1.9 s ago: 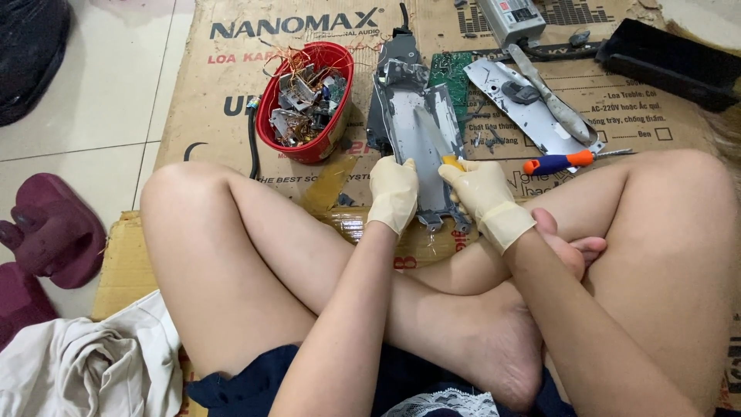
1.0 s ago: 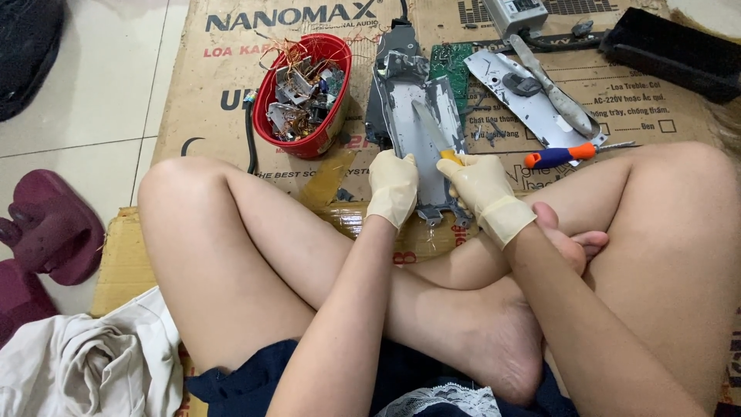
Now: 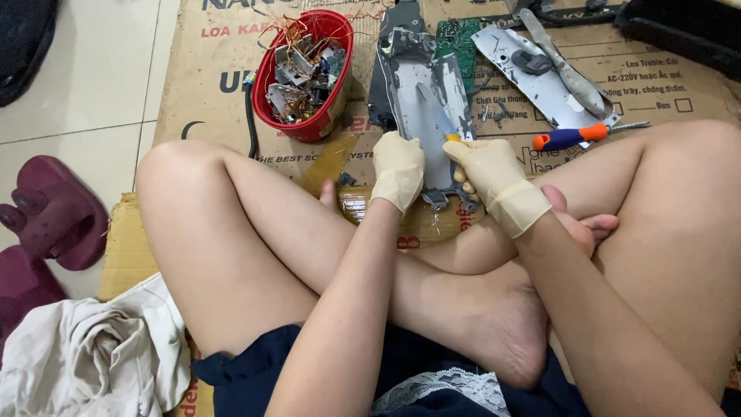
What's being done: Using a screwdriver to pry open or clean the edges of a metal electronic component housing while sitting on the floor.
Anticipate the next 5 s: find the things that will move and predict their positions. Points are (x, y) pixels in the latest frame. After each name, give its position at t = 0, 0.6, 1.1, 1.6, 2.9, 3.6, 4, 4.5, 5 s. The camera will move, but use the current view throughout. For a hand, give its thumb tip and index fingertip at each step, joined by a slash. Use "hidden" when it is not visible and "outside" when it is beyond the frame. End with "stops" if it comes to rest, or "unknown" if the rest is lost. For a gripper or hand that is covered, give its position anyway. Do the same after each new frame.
gray metal housing: (427, 117) (425, 121) (429, 122) (424, 122) (432, 135) (431, 119) (433, 117) (424, 134) (426, 109)
yellow-handled knife: (448, 129) (456, 136) (466, 141) (445, 121) (493, 110) (457, 149) (456, 148) (499, 112) (454, 150)
left hand: (415, 138)/(407, 145) (414, 142)/(406, 146) (415, 145)/(406, 151) (416, 147)/(412, 156) (412, 167)/(410, 172) (430, 157)/(427, 164) (431, 156)/(430, 163) (407, 178)/(409, 179) (420, 142)/(419, 146)
right hand: (451, 145)/(457, 149) (452, 157)/(463, 141) (462, 150)/(471, 144) (441, 134)/(453, 132) (494, 120)/(497, 114) (467, 161)/(472, 164) (469, 152)/(476, 156) (498, 112)/(504, 125) (457, 158)/(464, 167)

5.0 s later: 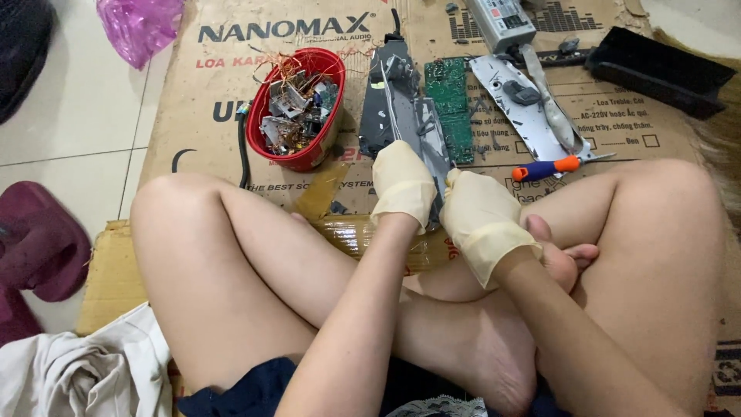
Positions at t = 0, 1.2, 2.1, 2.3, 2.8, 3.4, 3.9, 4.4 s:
gray metal housing: (416, 133) (414, 145) (414, 141) (415, 141) (415, 158) (413, 139) (415, 139) (393, 132)
yellow-handled knife: (445, 174) (449, 176) (424, 150) (425, 144) (474, 141) (444, 181) (444, 165) (477, 137)
left hand: (411, 164)/(410, 168) (401, 173)/(399, 175) (402, 168)/(401, 172) (402, 168)/(400, 172) (394, 188)/(393, 191) (406, 170)/(403, 178) (411, 181)/(411, 187) (382, 164)/(382, 168)
right hand: (448, 182)/(454, 190) (448, 192)/(452, 180) (437, 130)/(448, 135) (442, 131)/(453, 139) (476, 151)/(477, 147) (452, 182)/(446, 199) (451, 172)/(450, 179) (483, 147)/(475, 168)

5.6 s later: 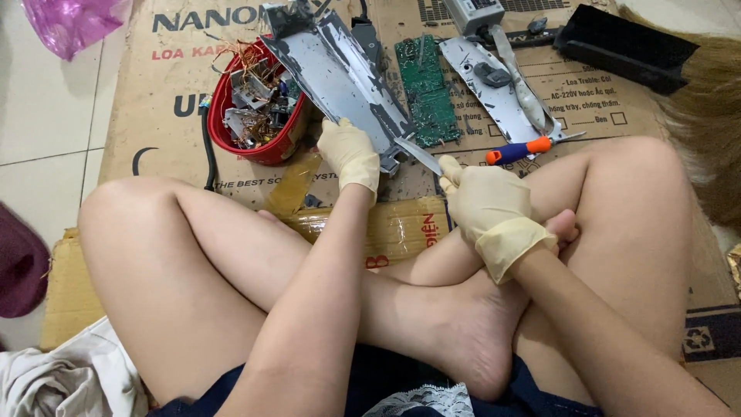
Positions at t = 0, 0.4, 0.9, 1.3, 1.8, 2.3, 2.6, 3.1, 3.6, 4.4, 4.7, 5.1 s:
yellow-handled knife: (438, 169) (439, 174) (438, 178) (440, 173) (431, 169) (444, 174) (441, 171) (444, 171) (443, 173) (436, 168) (433, 164) (425, 154)
left hand: (343, 121)/(342, 125) (347, 124)/(343, 126) (349, 128)/(340, 130) (350, 130)/(339, 131) (352, 132)/(343, 136) (349, 128)/(340, 129) (351, 126)/(339, 128) (349, 126)/(337, 126) (348, 126)/(338, 129) (353, 131)/(342, 132) (356, 135)/(349, 134) (350, 125)/(341, 131)
right hand: (439, 180)/(447, 183) (444, 187)/(453, 188) (447, 191)/(455, 198) (451, 191)/(461, 194) (441, 193)/(451, 191) (456, 191)/(469, 190) (450, 191)/(461, 190) (453, 189)/(462, 190) (459, 192)/(468, 191) (441, 187)/(451, 187) (434, 179)/(451, 183) (433, 171)/(442, 173)

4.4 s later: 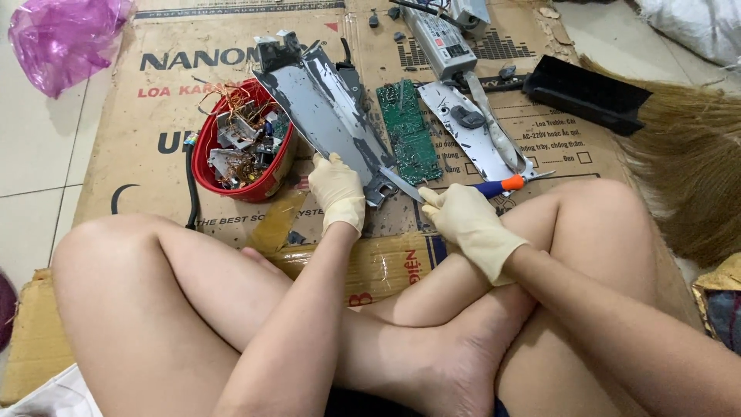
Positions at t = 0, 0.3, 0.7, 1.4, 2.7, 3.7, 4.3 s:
gray metal housing: (324, 117) (326, 117) (325, 118) (326, 117) (347, 125) (352, 150) (348, 146)
yellow-handled knife: (419, 196) (416, 192) (408, 181) (401, 174) (440, 145) (385, 132) (412, 127)
left hand: (337, 157)/(326, 158) (340, 160)/(333, 159) (334, 151)/(325, 157) (332, 151)/(323, 155) (344, 158)/(342, 165) (346, 186)/(346, 192) (335, 182)/(335, 188)
right hand: (424, 215)/(434, 214) (417, 208)/(434, 210) (416, 198)/(425, 199) (406, 188)/(416, 191) (417, 167)/(434, 156) (392, 152)/(402, 153) (396, 143)/(412, 143)

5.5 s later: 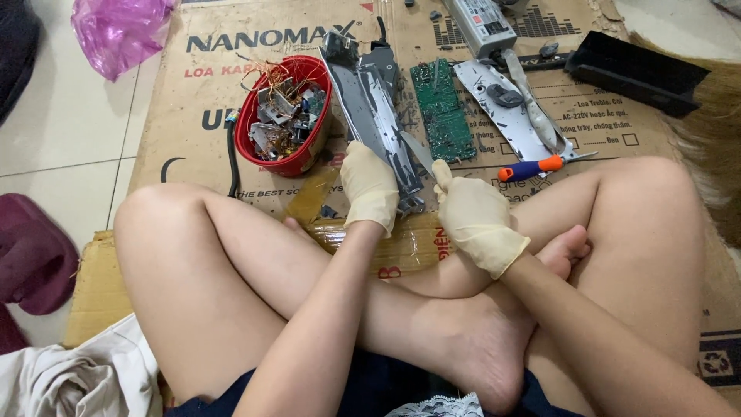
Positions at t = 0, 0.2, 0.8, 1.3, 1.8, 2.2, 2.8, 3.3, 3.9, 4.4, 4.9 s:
gray metal housing: (370, 122) (377, 126) (370, 129) (369, 125) (376, 129) (385, 132) (382, 132) (378, 129) (418, 152) (385, 134) (389, 141)
yellow-handled knife: (434, 168) (426, 149) (424, 148) (429, 154) (433, 155) (431, 156) (426, 153) (421, 151) (485, 111) (442, 127) (418, 139)
green circuit board: (442, 111) (442, 111) (442, 111) (442, 111) (442, 111) (442, 111) (442, 111) (442, 111) (457, 98) (447, 105) (447, 105)
left hand: (369, 161)/(365, 159) (375, 163)/(370, 161) (362, 156)/(364, 163) (363, 148)/(363, 155) (364, 150)/(358, 155) (375, 157)/(372, 163) (375, 156)/(372, 164) (372, 156)/(371, 162) (402, 185)/(402, 193) (375, 168)/(375, 177) (379, 168)/(378, 177)
right hand: (440, 191)/(441, 192) (429, 168)/(431, 169) (429, 174)/(423, 158) (439, 175)/(432, 158) (449, 174)/(440, 159) (442, 174)/(435, 153) (440, 171)/(427, 150) (437, 170)/(425, 149) (485, 134)/(487, 125) (419, 165)/(440, 155) (419, 160)/(429, 156)

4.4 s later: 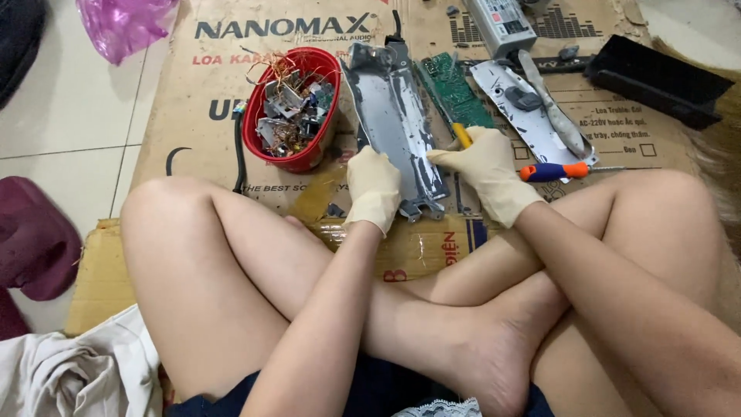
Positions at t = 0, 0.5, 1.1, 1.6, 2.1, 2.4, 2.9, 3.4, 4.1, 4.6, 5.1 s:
gray metal housing: (395, 130) (400, 136) (402, 136) (401, 135) (402, 135) (402, 134) (403, 136) (403, 135) (406, 137) (409, 137) (372, 107)
yellow-handled knife: (455, 124) (429, 135) (422, 135) (437, 135) (439, 134) (443, 133) (458, 126) (432, 136) (450, 130) (454, 123) (445, 138)
left hand: (384, 164)/(383, 173) (388, 164)/(387, 173) (390, 164)/(389, 173) (390, 161)/(389, 169) (390, 161)/(388, 170) (389, 161)/(388, 168) (389, 161)/(388, 169) (389, 159)/(390, 168) (391, 163)/(391, 172) (394, 161)/(393, 170) (371, 144)/(366, 145)
right hand: (429, 163)/(451, 153) (430, 158)/(439, 154) (429, 154)/(442, 154) (430, 161)/(442, 156) (436, 157)/(445, 159) (431, 155)/(446, 168) (433, 150)/(448, 153) (435, 154)/(447, 154) (433, 161)/(444, 159) (441, 133)/(452, 153) (431, 171)/(447, 167)

